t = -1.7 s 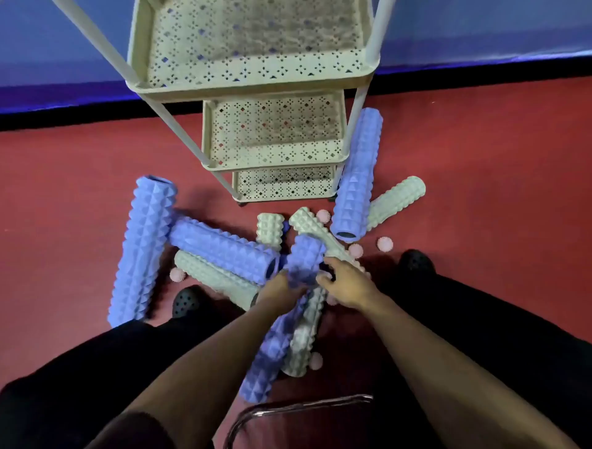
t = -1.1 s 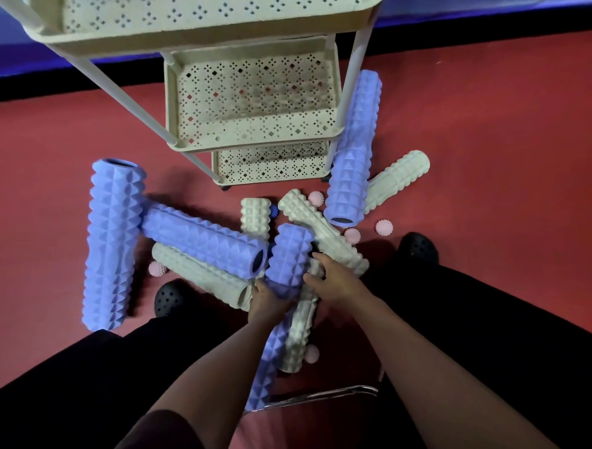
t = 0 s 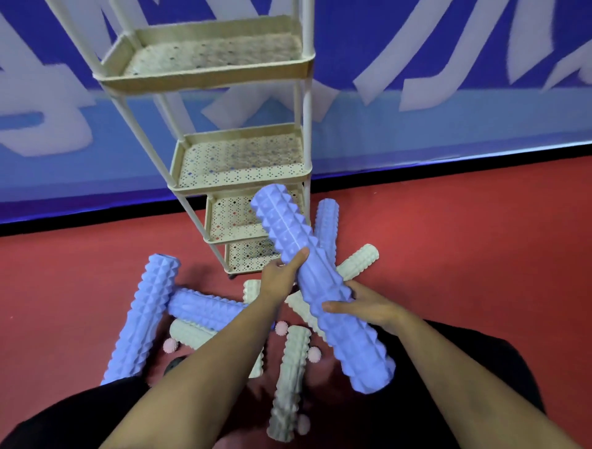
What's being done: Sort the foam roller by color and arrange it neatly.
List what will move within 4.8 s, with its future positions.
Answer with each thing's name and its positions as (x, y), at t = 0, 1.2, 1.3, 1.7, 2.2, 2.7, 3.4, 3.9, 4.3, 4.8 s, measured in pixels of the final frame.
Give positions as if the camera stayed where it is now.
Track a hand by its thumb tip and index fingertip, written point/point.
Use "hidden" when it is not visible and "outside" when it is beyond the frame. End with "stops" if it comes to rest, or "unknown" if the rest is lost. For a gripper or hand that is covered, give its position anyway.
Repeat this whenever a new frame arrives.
long blue foam roller: (321, 285) (393, 238) (392, 245) (388, 246) (378, 247) stops
long blue foam roller: (326, 236) (328, 241) (327, 242) (331, 242) (348, 220) (379, 202) (420, 231) (414, 248) (404, 247) (404, 240)
left hand: (308, 254)/(305, 268) (336, 268)/(316, 266) (336, 269)/(314, 266) (339, 269)/(328, 266) (365, 249)/(351, 251) (394, 255)/(374, 244) (367, 257)/(355, 250) (358, 256)/(344, 251) (347, 262)/(336, 256) (334, 256)/(325, 247)
right hand: (322, 307)/(326, 293) (388, 253)/(409, 246) (388, 254)/(406, 251) (392, 260)/(399, 258) (368, 227)/(371, 228) (378, 212)/(393, 201) (411, 242)/(431, 233) (406, 249)/(424, 246) (403, 252)/(417, 242) (365, 229)/(368, 216)

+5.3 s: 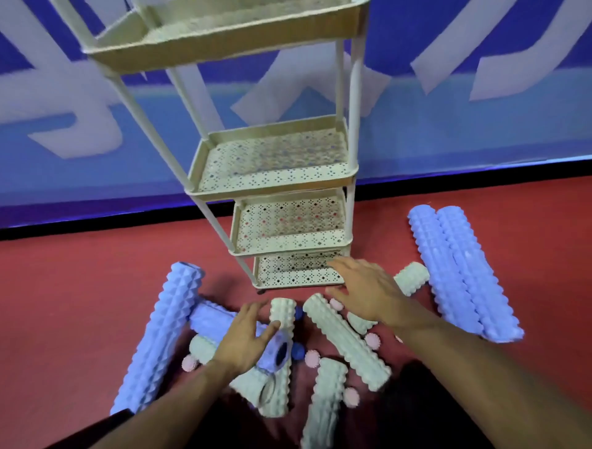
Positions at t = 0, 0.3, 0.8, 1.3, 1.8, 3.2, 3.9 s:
long blue foam roller: (159, 338) (159, 338) (171, 331) (175, 334) (171, 320) (420, 292) (504, 242)
left hand: (277, 323)/(267, 304) (211, 333)/(197, 314) (171, 325)/(151, 322) (179, 333)/(155, 328) (172, 329)/(157, 308) (433, 321)/(431, 246) (464, 261)/(443, 247)
right hand: (327, 285)/(327, 256) (246, 323)/(248, 283) (218, 301)/(216, 269) (204, 303)/(211, 274) (215, 300)/(211, 263) (460, 327)/(455, 298) (512, 261)/(533, 243)

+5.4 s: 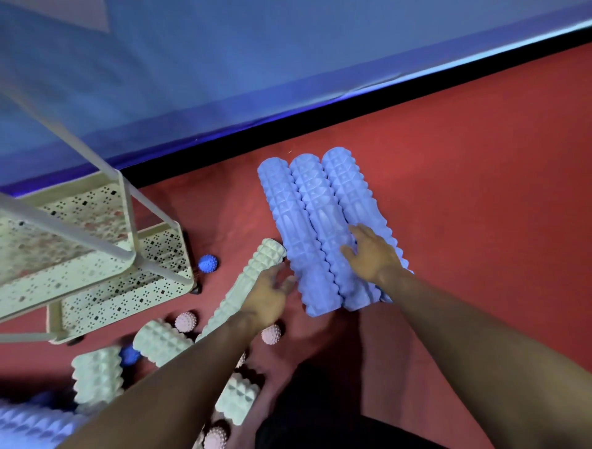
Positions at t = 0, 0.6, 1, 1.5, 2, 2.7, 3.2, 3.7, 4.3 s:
long blue foam roller: (32, 428) (32, 428) (32, 428) outside (25, 414) outside hidden hidden (325, 206)
left hand: (292, 279)/(294, 271) outside/(8, 377) outside (3, 430)/outside (56, 395)/(62, 426) outside unknown
right hand: (343, 245)/(352, 225) outside/(1, 347) outside outside outside unknown

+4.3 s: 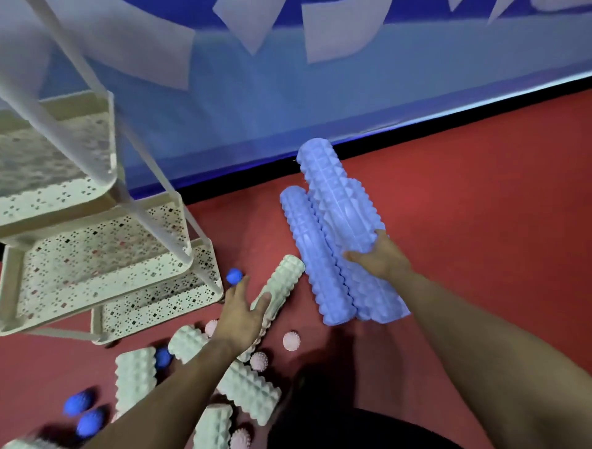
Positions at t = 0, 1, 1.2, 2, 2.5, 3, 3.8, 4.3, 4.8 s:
long blue foam roller: (350, 222) (337, 236) stops
short white foam roller: (273, 298) (265, 305) (265, 303) (248, 324) (129, 428) outside (365, 355) (362, 340) (363, 341)
left hand: (268, 292)/(250, 275) (254, 337)/(237, 319) (260, 332)/(240, 324) (207, 367)/(198, 331) outside (287, 392)/(250, 327) (322, 315)/(311, 285) (310, 316)/(304, 289) (256, 324)/(246, 300)
right hand: (340, 254)/(372, 233) (278, 312)/(275, 280) (276, 317)/(270, 282) (254, 351)/(237, 314) outside/(81, 432) outside/(362, 428) (368, 329)/(353, 348) (350, 338)/(351, 348) (238, 382)/(253, 363)

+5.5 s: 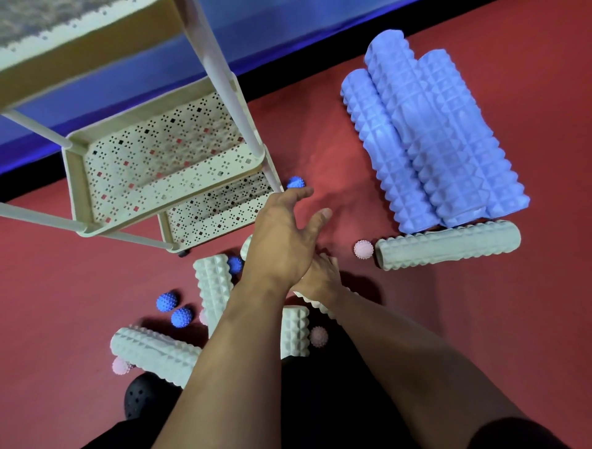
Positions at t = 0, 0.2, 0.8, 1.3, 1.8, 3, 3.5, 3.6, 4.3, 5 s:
short white foam roller: (298, 285) (308, 285) (413, 266) (472, 303) (458, 281) (504, 307) stops
short white foam roller: (163, 356) (163, 356) (163, 356) (163, 356) (163, 356) (163, 356) (153, 366) (163, 361) (101, 354) outside
left hand: (328, 207)/(312, 187) (336, 207)/(320, 184) (413, 186)/(392, 155) (486, 172)/(456, 138) (485, 171)/(454, 137) (101, 346)/(105, 313) (173, 361)/(161, 373) (180, 362)/(165, 394) (149, 379)/(169, 368) outside
right hand: (279, 279)/(296, 262) (292, 275)/(308, 256) (412, 257)/(408, 252) (463, 291)/(461, 313) (448, 276)/(453, 288) (157, 344)/(169, 277) (151, 356)/(156, 307) (155, 351)/(158, 305) (93, 366)/(106, 310) unknown

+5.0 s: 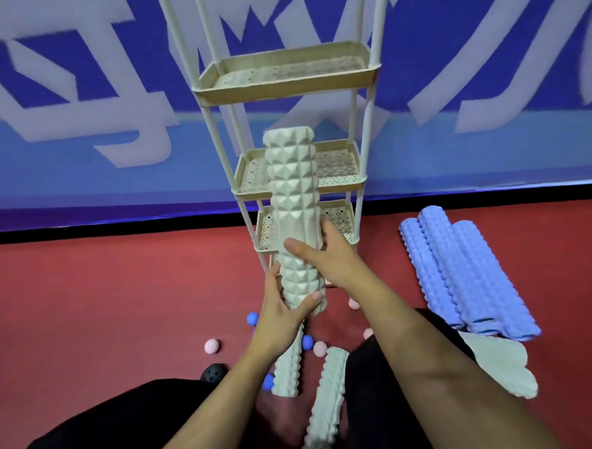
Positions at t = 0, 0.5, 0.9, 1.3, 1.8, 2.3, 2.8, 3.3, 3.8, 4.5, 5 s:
short white foam roller: (297, 222) (573, 217) (570, 357) (512, 404) (487, 397) (487, 392) (504, 372) (504, 372) (504, 372) (504, 372) hidden
short white foam roller: (289, 356) (289, 356) (289, 356) (289, 356) (289, 356) (289, 356) (289, 356) (289, 356) (291, 340) (315, 304) (381, 258)
left hand: (318, 295)/(291, 264) (519, 285)/(505, 238) (521, 321)/(510, 298) (510, 291)/(497, 274) (503, 278)/(490, 262) (508, 271)/(493, 254) (438, 222)/(435, 214) (297, 294)/(285, 295) (303, 346)/(287, 339) (322, 309)/(317, 307) (378, 246)/(390, 263)
right hand: (285, 242)/(298, 220) (543, 223)/(537, 218) (563, 342)/(552, 349) (497, 380)/(492, 399) (474, 382)/(466, 393) (475, 393)/(472, 403) (431, 268)/(433, 264) (317, 264)/(317, 244) (312, 265)/(315, 245) (323, 255)/(326, 243) (383, 231)/(384, 249)

